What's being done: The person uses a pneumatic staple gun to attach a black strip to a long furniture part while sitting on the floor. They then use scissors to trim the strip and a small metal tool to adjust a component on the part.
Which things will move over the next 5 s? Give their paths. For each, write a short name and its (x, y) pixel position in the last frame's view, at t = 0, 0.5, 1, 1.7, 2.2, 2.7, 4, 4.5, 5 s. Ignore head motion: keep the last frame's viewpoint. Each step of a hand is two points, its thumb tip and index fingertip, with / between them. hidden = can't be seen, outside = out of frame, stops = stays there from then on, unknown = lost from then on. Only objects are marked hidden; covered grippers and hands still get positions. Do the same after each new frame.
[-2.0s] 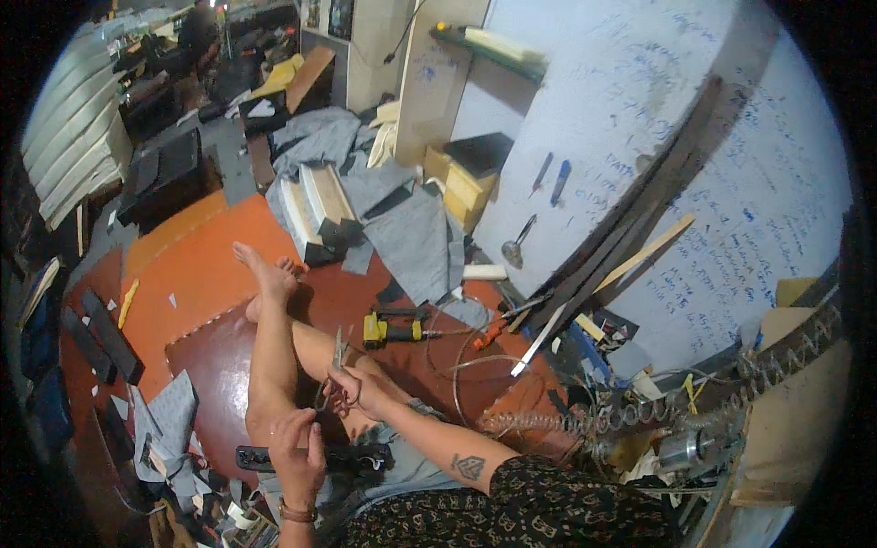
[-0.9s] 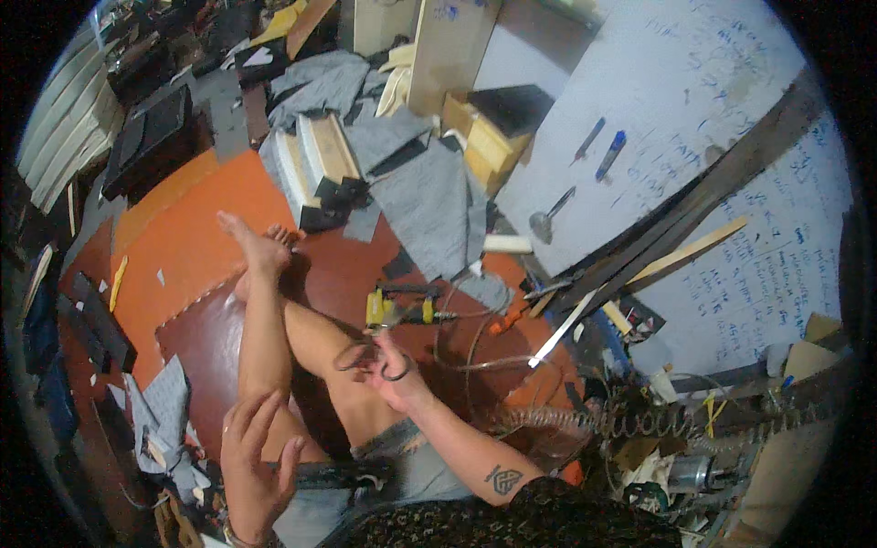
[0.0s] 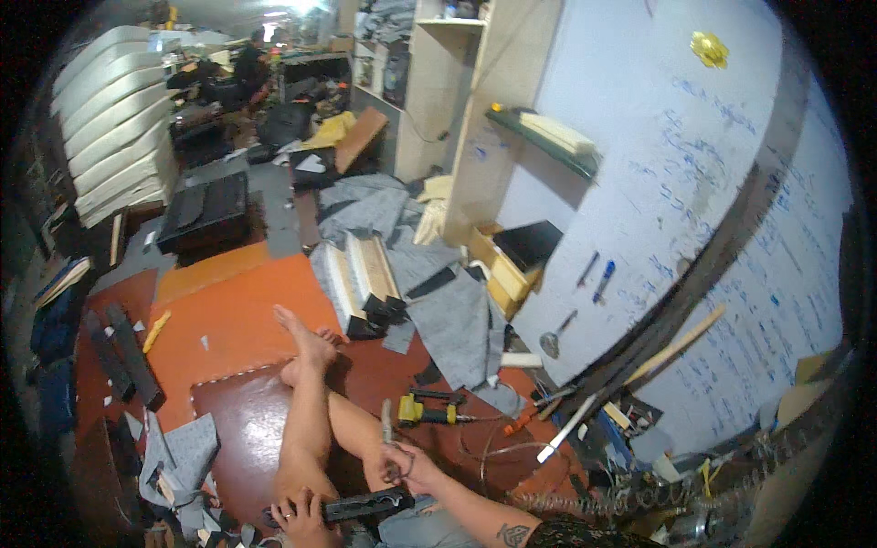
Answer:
long black upholstered furniture part: (343, 508) (269, 466) (278, 467) (283, 473) stops
left hand: (333, 518)/(318, 492) (289, 473)/(293, 472) (301, 482)/(301, 474) (299, 485)/(300, 477) stops
right hand: (386, 446)/(382, 453) (395, 441)/(396, 453) (396, 440)/(396, 453) (399, 438)/(396, 456) (398, 438)/(396, 456) (397, 439)/(396, 456) (396, 454)/(387, 439) (389, 460)/(384, 442) (381, 471)/(377, 469)

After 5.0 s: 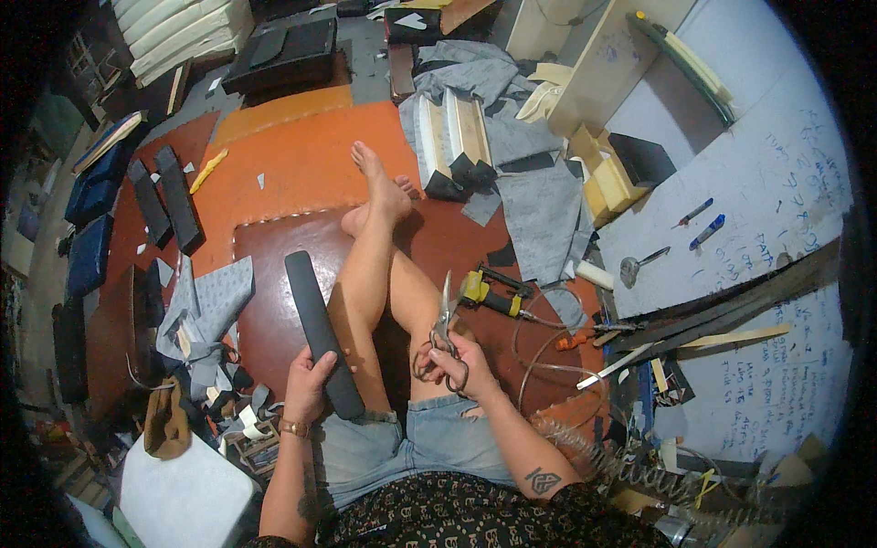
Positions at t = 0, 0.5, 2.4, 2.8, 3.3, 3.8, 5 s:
large metal scissors: (440, 333) (416, 459) outside outside outside outside (499, 383)
long black upholstered furniture part: (321, 336) (327, 346) (235, 524) (212, 547) outside outside (439, 399)
left hand: (332, 354)/(334, 346) (348, 379)/(341, 353) (215, 540)/(264, 516) (184, 525)/(215, 538) (187, 538)/outside (195, 545)/(238, 546) (417, 409)/(433, 386)
right hand: (433, 351)/(428, 347) (421, 490)/(383, 440) outside outside outside (514, 536)/(442, 508) (503, 401)/(519, 384)

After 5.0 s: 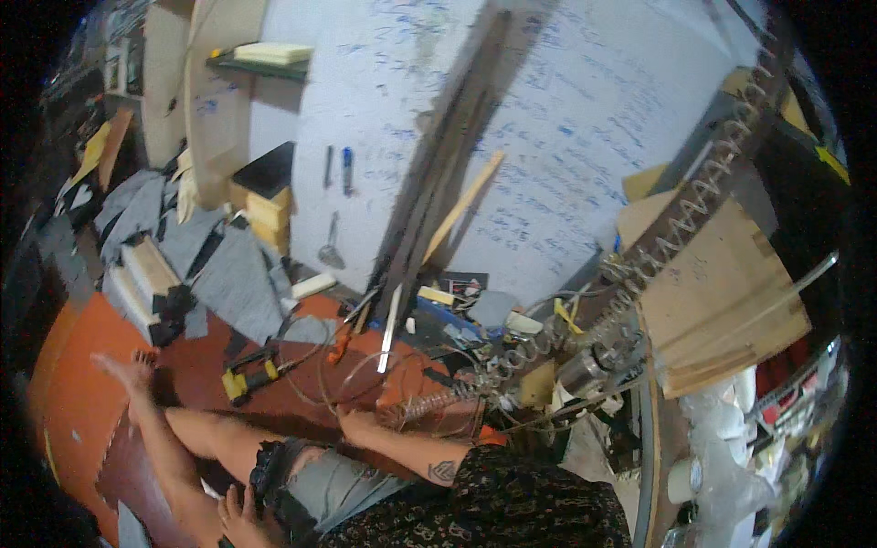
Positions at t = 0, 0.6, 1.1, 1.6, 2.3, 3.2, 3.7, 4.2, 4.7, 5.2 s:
left hand: (264, 506)/(251, 482) (262, 495)/(249, 488) (260, 495)/(250, 489) (261, 497)/(250, 492) (268, 493)/(255, 489) (251, 497)/(242, 493) (251, 498)/(242, 494) (253, 497)/(245, 493) (252, 497)/(244, 492) (235, 513)/(250, 480)
right hand: (349, 436)/(347, 413) (558, 258)/(559, 258) (628, 233)/(631, 231) (628, 245)/(634, 240) (634, 236)/(640, 220) (626, 260)/(626, 258) (625, 263)/(629, 262) (626, 256)/(628, 257) (641, 215)/(642, 218) (314, 411)/(290, 409)

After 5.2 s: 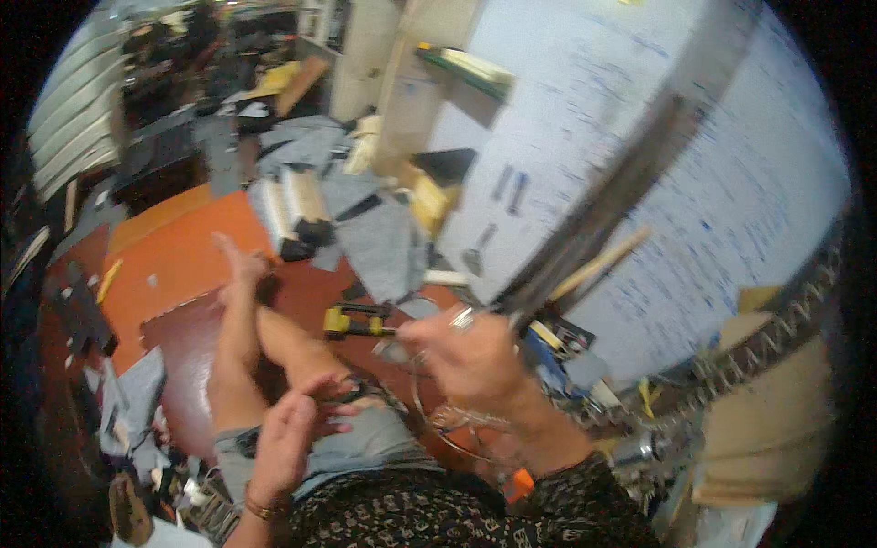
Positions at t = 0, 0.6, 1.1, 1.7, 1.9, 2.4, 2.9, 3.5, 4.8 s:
small metal nail clipper: hidden (269, 429) (282, 425) (321, 406) (315, 408) (326, 411) (330, 416) (334, 416) (325, 415)
left hand: (297, 394)/(325, 380) (257, 447)/(248, 438) (305, 472)/(272, 444) (364, 495)/(359, 455) (361, 495)/(357, 457) stops
right hand: (431, 343)/(417, 330) (288, 425)/(272, 408) (306, 434)/(285, 408) (319, 396)/(322, 384) (311, 397)/(315, 385) (319, 389)/(326, 387) (318, 404)/(325, 398) (319, 407)/(325, 397) (320, 393)/(324, 392)

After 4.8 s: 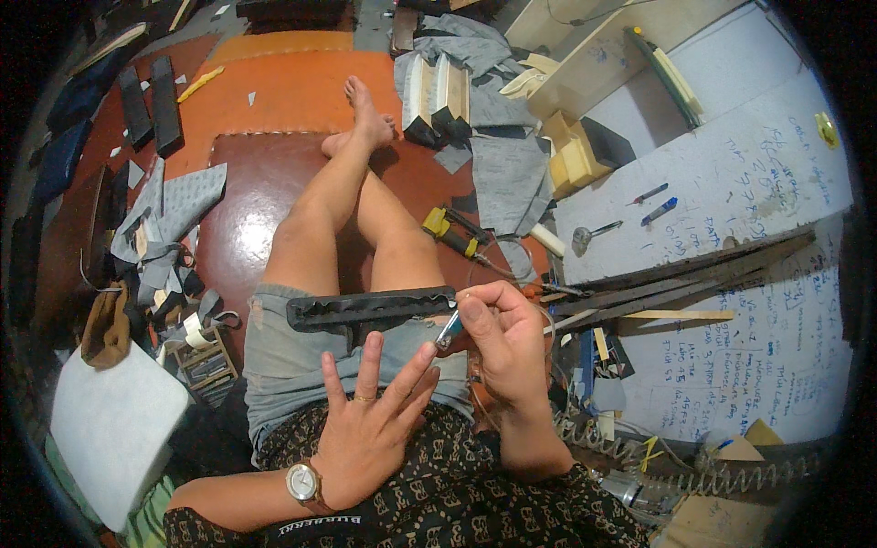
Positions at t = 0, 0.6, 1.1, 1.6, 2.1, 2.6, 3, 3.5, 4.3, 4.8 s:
small metal nail clipper: (451, 326) (449, 323) (446, 322) (447, 323) (442, 318) stops
right hand: (466, 301)/(458, 299) (456, 306)/(457, 295) (447, 305)/(453, 297) (461, 300)/(457, 299) (455, 310)/(455, 294) (452, 313)/(450, 292) (450, 315)/(451, 292) (446, 316)/(445, 292) (455, 308)/(454, 295) (468, 300)/(457, 295)

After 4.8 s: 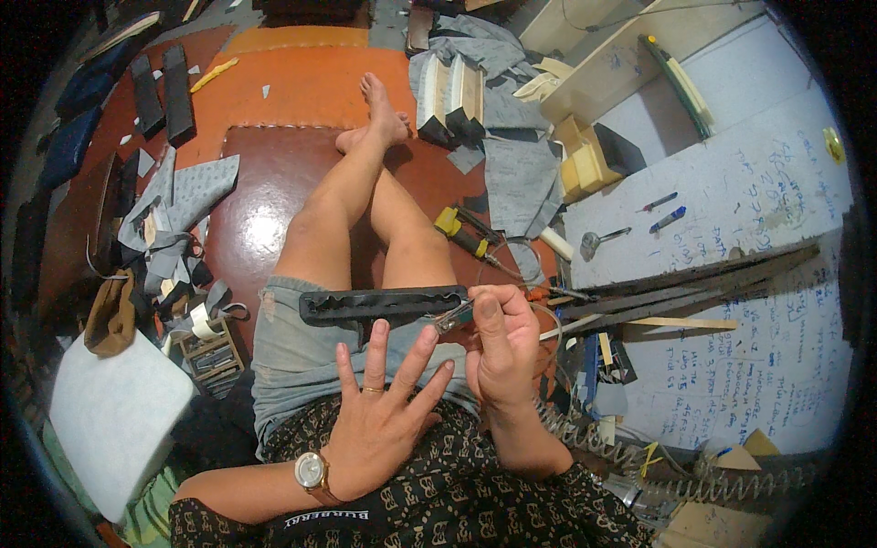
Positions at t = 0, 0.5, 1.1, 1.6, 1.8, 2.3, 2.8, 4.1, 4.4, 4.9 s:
small metal nail clipper: (455, 315) (473, 324) (461, 306) (453, 294) (436, 310) (440, 310) (435, 308) (429, 318) (426, 311) (433, 304)
left hand: (426, 424)/(451, 371) (424, 417)/(434, 370) (426, 420)/(429, 371) (433, 417)/(444, 374) (431, 416)/(444, 376) (425, 419)/(446, 381) (428, 419)/(447, 381) (430, 425)/(443, 391) (428, 418)/(446, 386) (429, 416)/(447, 385)
right hand: (487, 299)/(474, 293) (450, 346)/(471, 306) outside/(291, 518) (445, 284)/(457, 269) (428, 294)/(437, 285) (431, 295)/(439, 283) (424, 298)/(433, 282) (414, 299)/(425, 295) (434, 283)/(432, 282) (446, 294)/(442, 279)

